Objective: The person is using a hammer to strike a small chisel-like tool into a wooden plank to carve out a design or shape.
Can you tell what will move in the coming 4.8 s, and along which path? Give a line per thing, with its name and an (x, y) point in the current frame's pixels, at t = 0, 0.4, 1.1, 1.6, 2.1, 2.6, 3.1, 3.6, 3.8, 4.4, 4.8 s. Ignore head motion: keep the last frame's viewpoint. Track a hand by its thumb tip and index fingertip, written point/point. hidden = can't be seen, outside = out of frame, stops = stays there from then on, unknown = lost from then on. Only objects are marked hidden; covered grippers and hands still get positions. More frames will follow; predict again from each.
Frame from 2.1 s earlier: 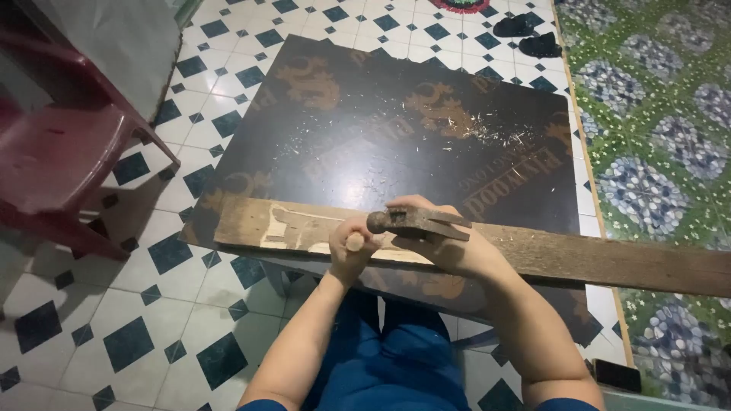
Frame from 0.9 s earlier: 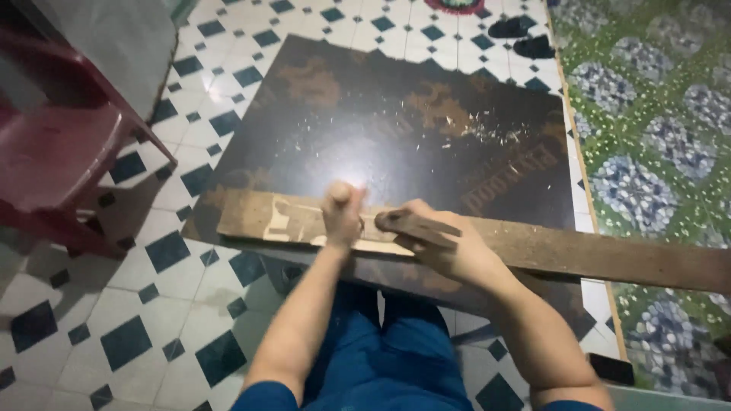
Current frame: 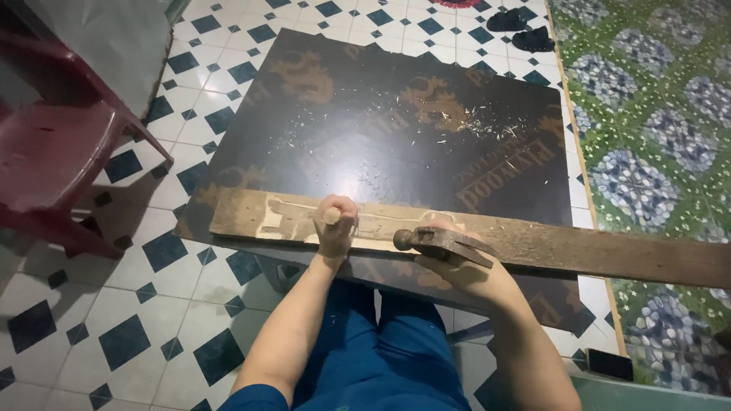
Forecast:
rusty claw hammer: (441, 243) (420, 227) (420, 213) (443, 230) (432, 231) (427, 233) (396, 228) (380, 213) (383, 190) (433, 211) (422, 213)
wood-handled chisel: (337, 217) (352, 221) (323, 197) (334, 213) (345, 226) (339, 226) (352, 227) (354, 211) (355, 204) (337, 193) (337, 209)
left hand: (351, 213)/(352, 221) (377, 204)/(362, 218) (330, 179)/(338, 199) (357, 196)/(347, 215) (367, 211)/(359, 224) (359, 214)/(353, 225) (379, 205)/(367, 216) (377, 199)/(360, 212) (369, 200)/(357, 218) (357, 176)/(346, 195) (358, 194)/(349, 210)
right hand: (407, 256)/(418, 238) (377, 235)/(378, 201) (389, 230)/(397, 207) (420, 250)/(416, 225) (402, 249)/(402, 219) (397, 247)/(395, 221) (366, 244)/(367, 202) (366, 222)/(378, 209) (353, 198)/(376, 186) (410, 227)/(412, 198) (398, 230)/(395, 202)

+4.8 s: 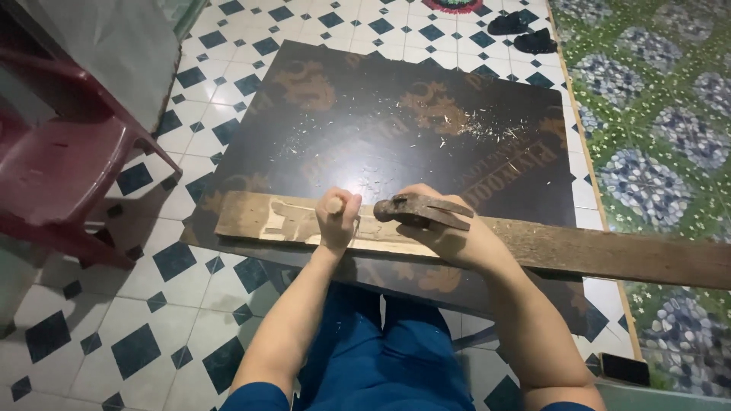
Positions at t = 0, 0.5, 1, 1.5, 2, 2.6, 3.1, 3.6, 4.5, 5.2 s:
rusty claw hammer: (421, 211) (406, 212) (384, 218) (435, 222) (441, 231) (430, 235) (431, 235) (386, 223) (391, 185) (434, 203)
wood-handled chisel: (339, 209) (346, 222) (329, 215) (311, 207) (335, 216) (334, 216) (338, 219) (349, 212) (366, 202) (314, 218)
left hand: (359, 194)/(351, 211) (362, 208)/(359, 218) (377, 202)/(368, 217) (301, 197)/(305, 197) (307, 218)/(344, 218) (308, 217)/(342, 218) (317, 230)/(351, 221) (378, 216)/(368, 219) (383, 201)/(368, 201) (286, 205)/(307, 216)
right hand: (398, 228)/(395, 200) (380, 228)/(375, 196) (365, 226)/(365, 196) (403, 243)/(412, 215) (401, 236)/(415, 234) (410, 259)/(406, 227) (411, 257)/(406, 222) (356, 231)/(378, 216) (371, 200)/(388, 186) (417, 225)/(418, 195)

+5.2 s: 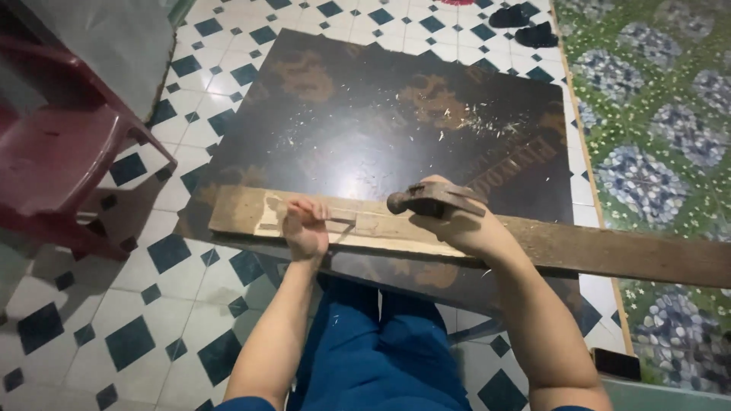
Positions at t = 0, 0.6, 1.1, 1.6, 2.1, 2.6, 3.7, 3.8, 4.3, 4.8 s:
rusty claw hammer: (435, 200) (427, 214) (413, 219) (404, 229) (371, 252) (388, 209) (450, 228) (447, 226) (436, 211) (425, 198)
wood-handled chisel: (313, 213) (328, 217) (339, 231) (338, 241) (336, 217) (335, 194) (333, 194) (334, 193) (333, 192) (351, 194)
left hand: (284, 200)/(306, 211) (299, 228)/(342, 216) (333, 223)/(352, 235) (322, 265)/(349, 247) (367, 213)/(364, 212) (352, 185)/(341, 194) (348, 184)/(334, 193) (348, 184)/(333, 192) (345, 187)/(338, 186) (364, 190)/(356, 188)
right hand: (417, 222)/(419, 191) (401, 231)/(403, 207) (387, 231)/(383, 203) (362, 243)/(360, 206) (343, 251)/(335, 225) (379, 219)/(390, 205) (419, 240)/(423, 237) (415, 237)/(423, 244) (410, 232)/(407, 203) (395, 215)/(390, 179)

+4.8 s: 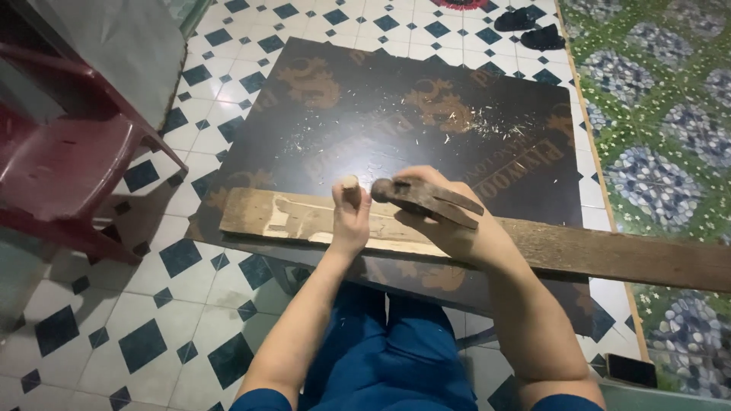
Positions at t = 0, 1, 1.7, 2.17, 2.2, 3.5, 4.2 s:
rusty claw hammer: (425, 198) (398, 189) (398, 187) (386, 143) (383, 149) (394, 173) (451, 207)
right hand: (396, 215)/(391, 179) (377, 203)/(366, 166) (376, 202)/(365, 165) (364, 169)/(355, 151) (362, 168)/(352, 159) (380, 194)/(373, 173) (429, 227)/(426, 207)

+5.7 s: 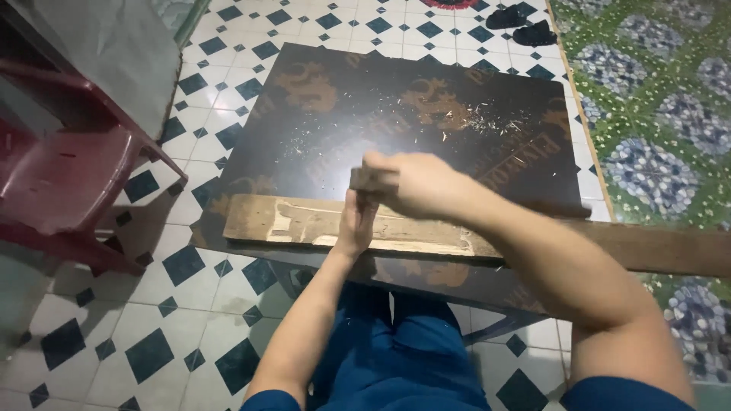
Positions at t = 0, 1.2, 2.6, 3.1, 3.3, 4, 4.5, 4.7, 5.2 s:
rusty claw hammer: (376, 180) (381, 167) (410, 167) (418, 169) (418, 169) (418, 164) (391, 167) (392, 169) (434, 161)
wood-handled chisel: (362, 204) (363, 193) (370, 199) (365, 195) (364, 197) (367, 198) (371, 203) (374, 202) (339, 205)
left hand: (374, 197)/(374, 191) (373, 187)/(368, 174) (384, 205)/(375, 194) (379, 203)/(369, 191) (378, 204)/(368, 193) (381, 206)/(372, 195) (385, 210)/(378, 200) (387, 207)/(379, 197) (347, 200)/(343, 198)
right hand: (360, 190)/(361, 173) (365, 190)/(369, 169) (386, 189)/(389, 171) (397, 190)/(395, 170) (399, 190)/(400, 171) (395, 184)/(394, 166) (381, 185)/(392, 171) (378, 194)/(395, 183) (410, 185)/(410, 156)

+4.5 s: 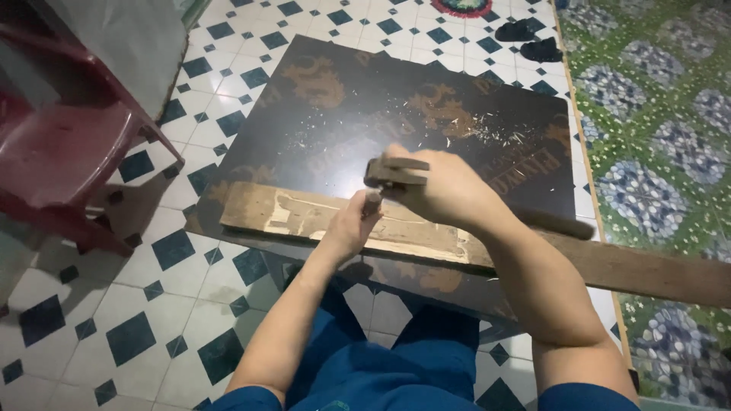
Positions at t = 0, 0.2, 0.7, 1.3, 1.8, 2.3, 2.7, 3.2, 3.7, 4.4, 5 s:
rusty claw hammer: (395, 172) (396, 174) (439, 171) (442, 185) (440, 185) (438, 186) (437, 188) (390, 158) (411, 177) (443, 191) (430, 171)
wood-handled chisel: (370, 205) (373, 204) (338, 205) (350, 201) (355, 200) (355, 200) (359, 201) (366, 200) (344, 184) (353, 185) (366, 186)
left hand: (384, 213)/(377, 203) (386, 211)/(378, 199) (347, 201)/(342, 197) (366, 204)/(359, 192) (372, 204)/(366, 195) (372, 203)/(368, 196) (374, 204)/(369, 195) (379, 206)/(375, 195) (348, 173)/(345, 172) (360, 177)/(356, 166) (373, 183)/(370, 168)
right hand: (384, 190)/(396, 176) (380, 198)/(398, 189) (413, 192)/(415, 162) (422, 202)/(422, 178) (418, 203)/(419, 180) (416, 204)/(418, 181) (417, 206)/(418, 182) (374, 177)/(369, 174) (401, 197)/(388, 175) (433, 214)/(419, 204) (410, 183)/(413, 174)

